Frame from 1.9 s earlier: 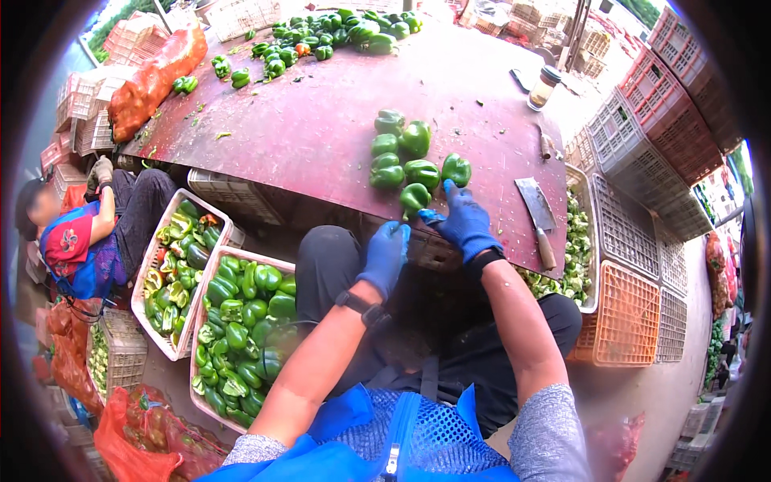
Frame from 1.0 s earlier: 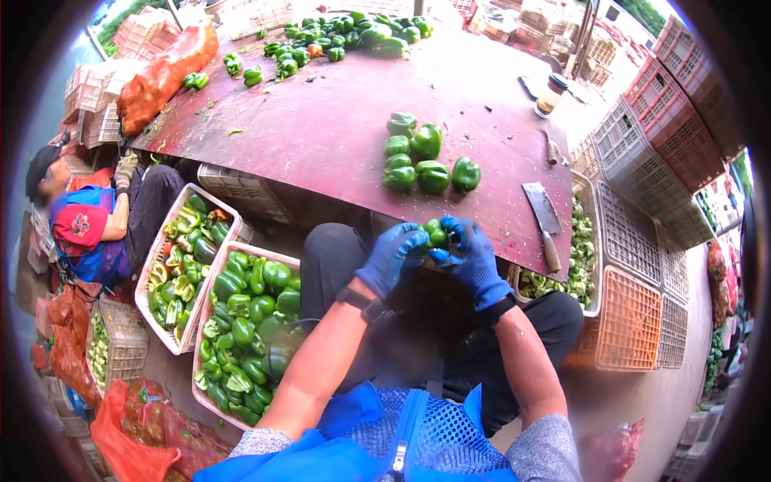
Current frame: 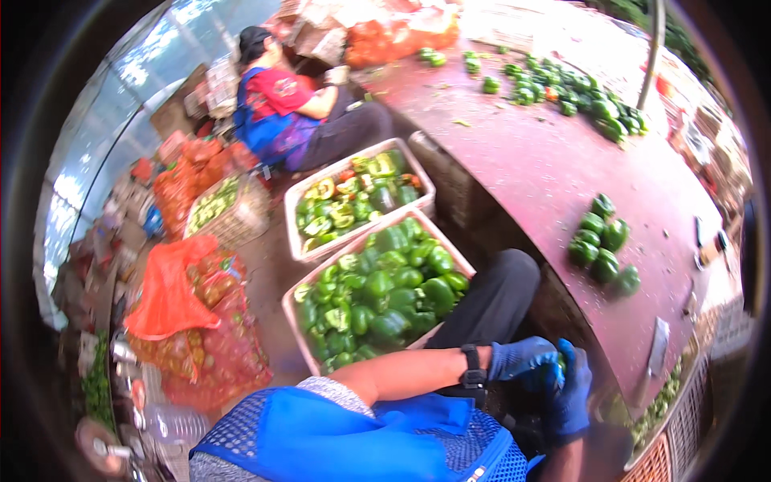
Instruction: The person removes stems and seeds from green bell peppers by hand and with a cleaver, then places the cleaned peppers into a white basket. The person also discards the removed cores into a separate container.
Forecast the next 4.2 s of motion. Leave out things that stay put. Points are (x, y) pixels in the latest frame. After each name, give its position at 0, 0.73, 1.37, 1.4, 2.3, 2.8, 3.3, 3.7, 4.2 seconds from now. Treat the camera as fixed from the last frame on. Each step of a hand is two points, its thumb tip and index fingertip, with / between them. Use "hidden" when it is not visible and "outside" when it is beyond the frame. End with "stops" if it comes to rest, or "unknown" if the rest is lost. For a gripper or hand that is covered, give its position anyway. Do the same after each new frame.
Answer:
small green bell pepper: (558, 365) hidden hidden hidden hidden (553, 342) (548, 342) (540, 345) (545, 361)
left hand: (556, 371)/(555, 379) (551, 368)/(554, 379) (552, 359)/(554, 372) (551, 356)/(554, 369) (546, 353)/(549, 359) (548, 348)/(547, 355) (543, 347)/(542, 352) (539, 350)/(540, 342) (542, 366)/(549, 351)
right hand: (546, 366)/(563, 343) (543, 365)/(552, 347) (556, 366)/(559, 352) (556, 361)/(558, 347) (549, 342)/(547, 336) (552, 337)/(551, 330) (557, 330)/(553, 322) (562, 333)/(557, 325) (566, 331)/(561, 328)

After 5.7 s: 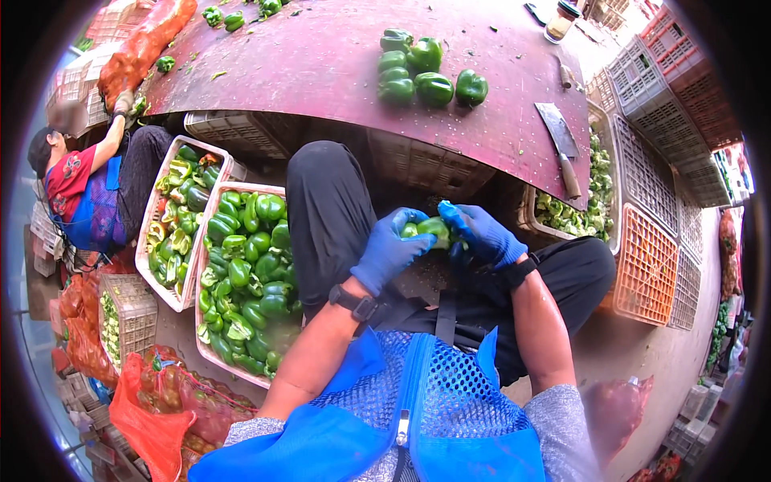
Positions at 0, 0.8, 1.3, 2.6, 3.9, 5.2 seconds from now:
small green bell pepper: (428, 233) (426, 239) (430, 242) (424, 237) (209, 260) (237, 328)
left hand: (430, 240)/(426, 222) (428, 232)/(431, 223) (426, 228)/(433, 221) (423, 235)/(422, 229) (209, 258)/(202, 249) (280, 329)/(250, 315)
right hand: (442, 207)/(438, 231) (435, 246)/(448, 245) (443, 236)/(448, 250) (425, 247)/(438, 224) (588, 142)/(594, 131) (518, 157)/(517, 146)

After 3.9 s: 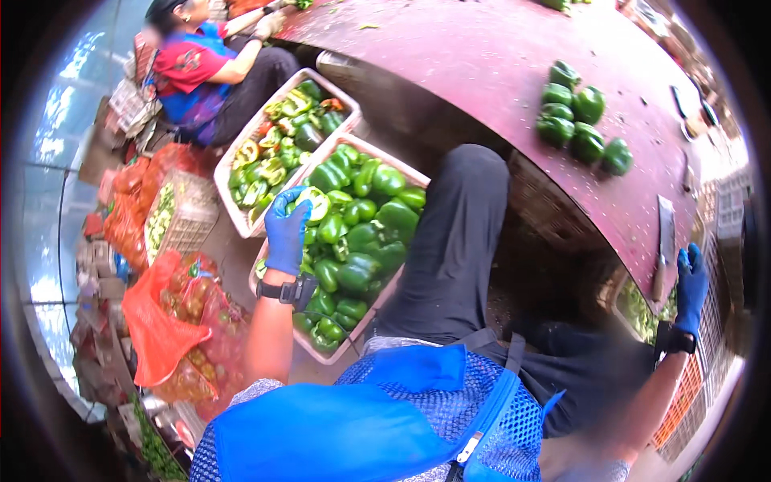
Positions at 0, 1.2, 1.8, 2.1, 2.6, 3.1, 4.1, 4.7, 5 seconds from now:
small green bell pepper: (310, 205) (305, 278) stops
green bell pepper: (616, 157) (616, 157) (616, 157) (616, 157) (617, 159) (619, 157) (597, 215) (554, 264) (547, 272)
left hand: (309, 202)/(305, 189) (347, 296)/(323, 271) (385, 278)/(353, 252) (387, 279)/(357, 251) (375, 280)/(352, 251) (366, 262)/(346, 230) (587, 199)/(589, 197) (547, 250)/(557, 257) (546, 257)/(556, 263)
right hand: (685, 255)/(693, 247) (628, 240)/(631, 229) (619, 239)/(621, 225) (601, 220)/(606, 206) (619, 162)/(640, 166) (609, 153)/(618, 165) (591, 241)/(616, 212) (540, 274)/(564, 232) (554, 256)/(571, 225)

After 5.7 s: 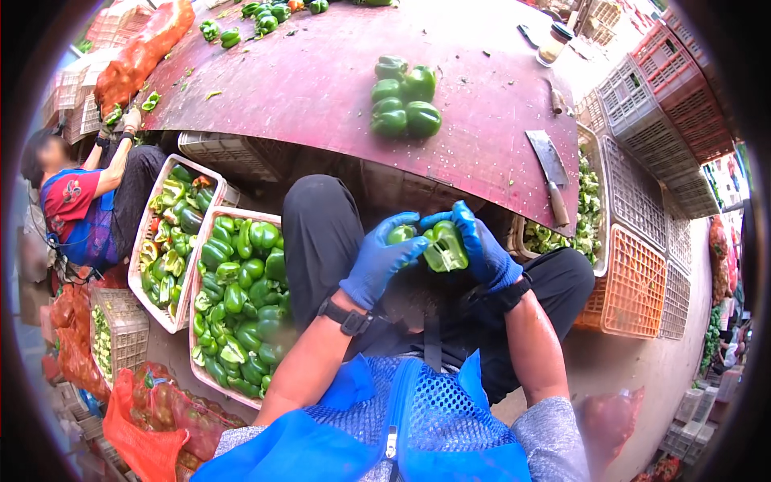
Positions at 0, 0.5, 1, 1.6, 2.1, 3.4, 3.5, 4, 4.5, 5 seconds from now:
green bell pepper: (434, 245) (429, 255) (421, 246) (426, 256) (426, 260) (425, 262) (425, 264) (422, 263) (428, 260) (422, 262)
pale pepper core: hidden hidden hidden hidden hidden hidden hidden hidden (451, 254) (563, 211)
left hand: (420, 244)/(417, 223) (425, 256)/(421, 241) (417, 247)/(411, 238) (424, 251)/(422, 245) (424, 256)/(426, 245) (418, 260)/(417, 248) (415, 263)/(416, 250) (418, 262)/(416, 252) (431, 262)/(429, 246) (423, 262)/(427, 249)
right hand: (460, 206)/(426, 227) (444, 223)/(439, 248) (427, 260)/(446, 247) (431, 260)/(446, 249) (438, 257)/(443, 251) (438, 274)/(449, 259) (437, 280)/(448, 264) (439, 276)/(445, 263) (444, 260)/(445, 253) (554, 213)/(564, 199)

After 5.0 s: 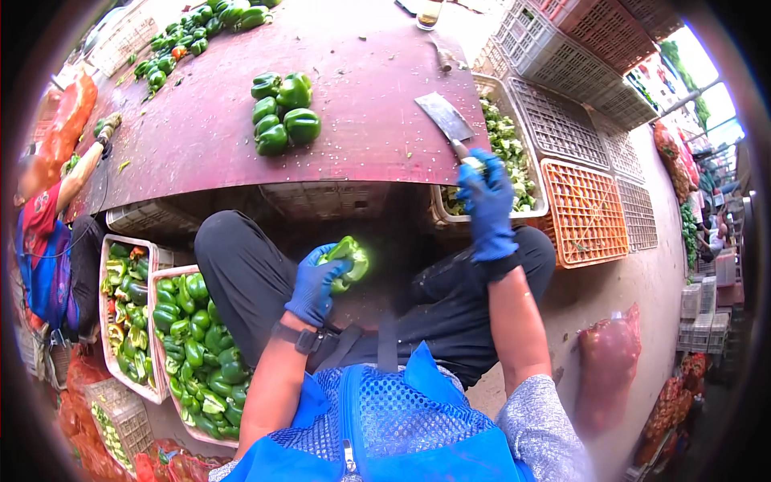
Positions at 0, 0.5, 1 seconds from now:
green bell pepper: (346, 263) (167, 298) (195, 394)
left hand: (346, 263)/(348, 248) (174, 305)/(159, 285) (195, 397)/(181, 387)
right hand: (463, 170)/(471, 153) (502, 149)/(504, 145) (459, 140)/(456, 135)

